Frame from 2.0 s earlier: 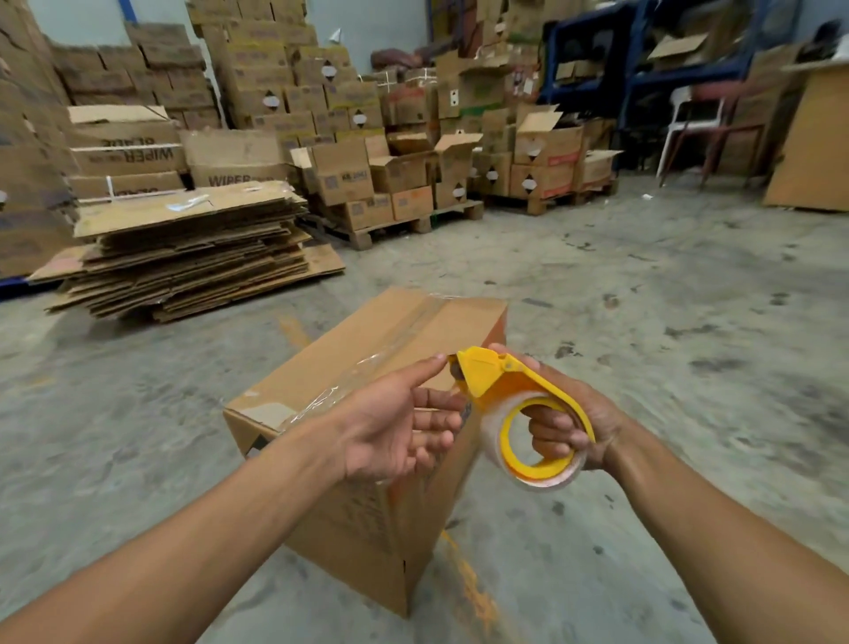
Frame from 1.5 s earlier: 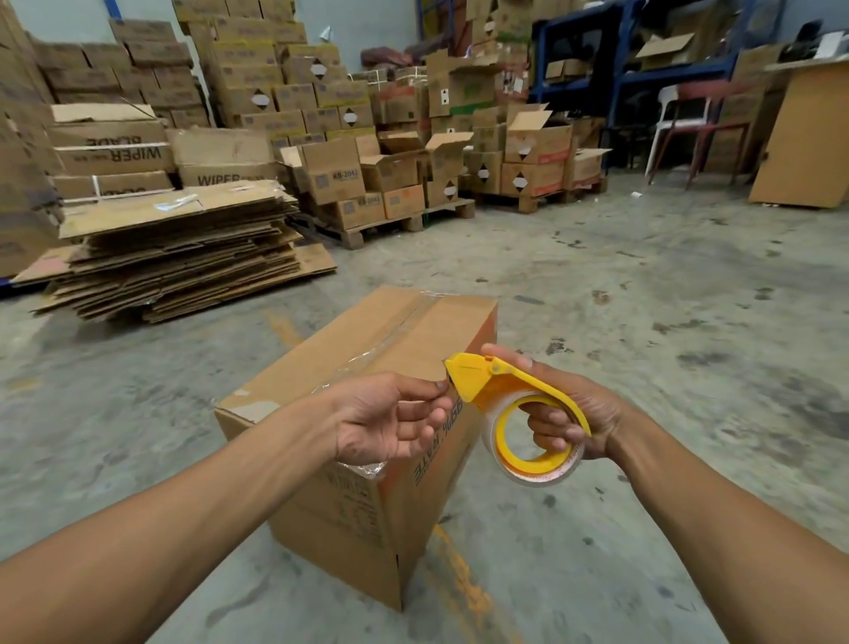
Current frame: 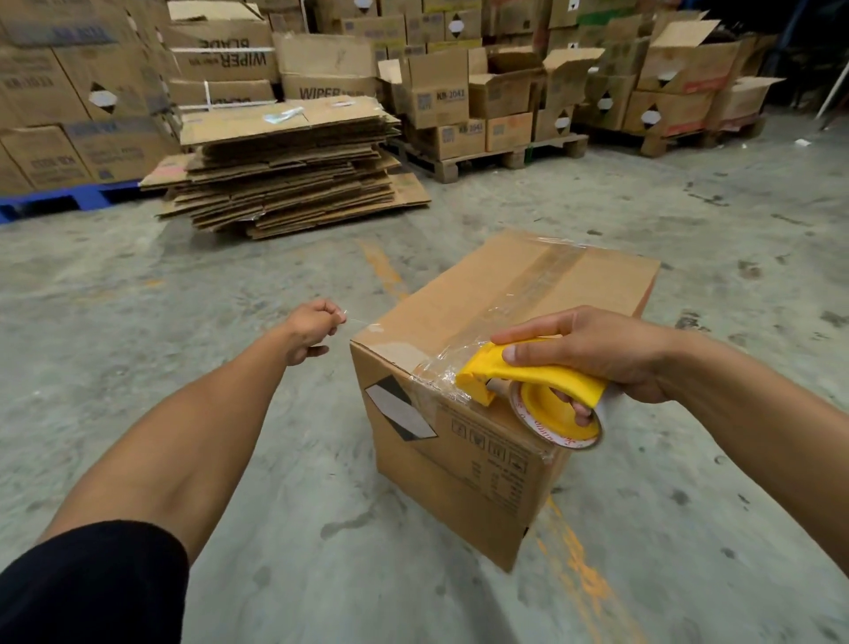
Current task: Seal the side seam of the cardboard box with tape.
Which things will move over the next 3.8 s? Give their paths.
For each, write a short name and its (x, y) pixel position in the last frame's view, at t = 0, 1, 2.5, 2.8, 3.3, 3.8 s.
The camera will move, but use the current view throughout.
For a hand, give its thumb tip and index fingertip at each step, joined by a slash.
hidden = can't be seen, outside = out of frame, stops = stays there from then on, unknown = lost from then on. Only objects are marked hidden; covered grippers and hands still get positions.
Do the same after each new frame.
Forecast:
yellow tape dispenser with clear tape: (537, 392) (527, 397) (524, 397) (521, 398) (646, 468) (675, 485)
left hand: (345, 314)/(344, 318) (365, 369)/(371, 371) (408, 347)/(418, 329) (437, 375)/(456, 345) (458, 369)/(468, 341) (540, 395)/(554, 362)
right hand: (500, 356)/(487, 342) (484, 359)/(476, 349) (488, 361)/(478, 348) (485, 364)/(477, 352) (622, 436)/(593, 410) (672, 455)/(632, 428)

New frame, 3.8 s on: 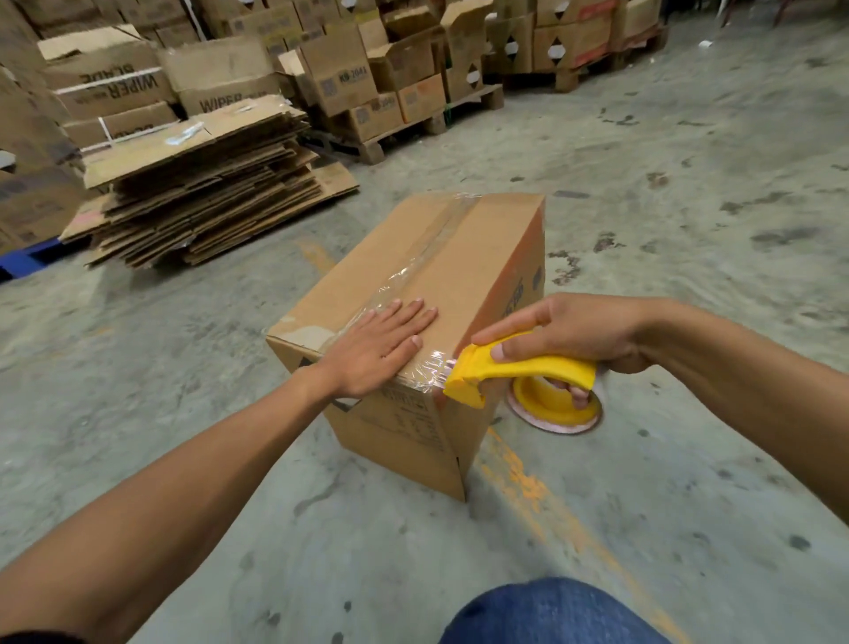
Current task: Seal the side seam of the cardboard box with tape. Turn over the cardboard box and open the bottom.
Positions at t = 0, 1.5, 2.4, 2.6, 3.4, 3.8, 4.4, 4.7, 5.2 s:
brown cardboard box with orange stripe: (422, 325) (419, 320) (383, 336) (386, 335) (388, 339) (371, 344) (303, 288) (332, 353) (328, 353)
yellow tape dispenser with clear tape: (533, 382) (597, 477) (460, 513) (461, 505) stops
left hand: (418, 338)/(433, 307) (441, 392)/(422, 325) (215, 408)/(210, 376) (203, 376)/(219, 360) (237, 336)/(218, 326) (234, 315)/(211, 314) (173, 325)/(102, 311) (220, 407)/(174, 403) (144, 374)/(165, 383)
right hand: (496, 356)/(473, 343) (543, 461)/(554, 454) (451, 538)/(412, 523) (397, 457)/(382, 448) (427, 243)/(444, 230) (422, 248)/(445, 222) (388, 255)/(413, 192) (402, 300)/(422, 234) (416, 250)/(423, 244)

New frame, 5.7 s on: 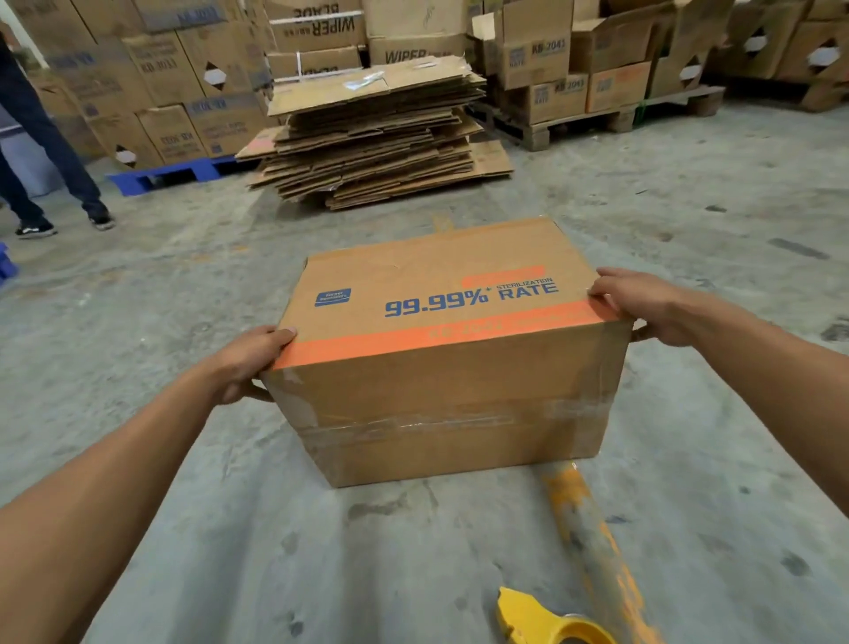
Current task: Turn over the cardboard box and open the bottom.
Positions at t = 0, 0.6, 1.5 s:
brown cardboard box with orange stripe: (444, 352) (447, 345) (404, 363)
left hand: (295, 328)/(301, 342) (310, 319)/(299, 324) (290, 431)/(270, 418)
right hand: (593, 289)/(583, 279) (568, 281)/(583, 257) (539, 365)/(542, 356)

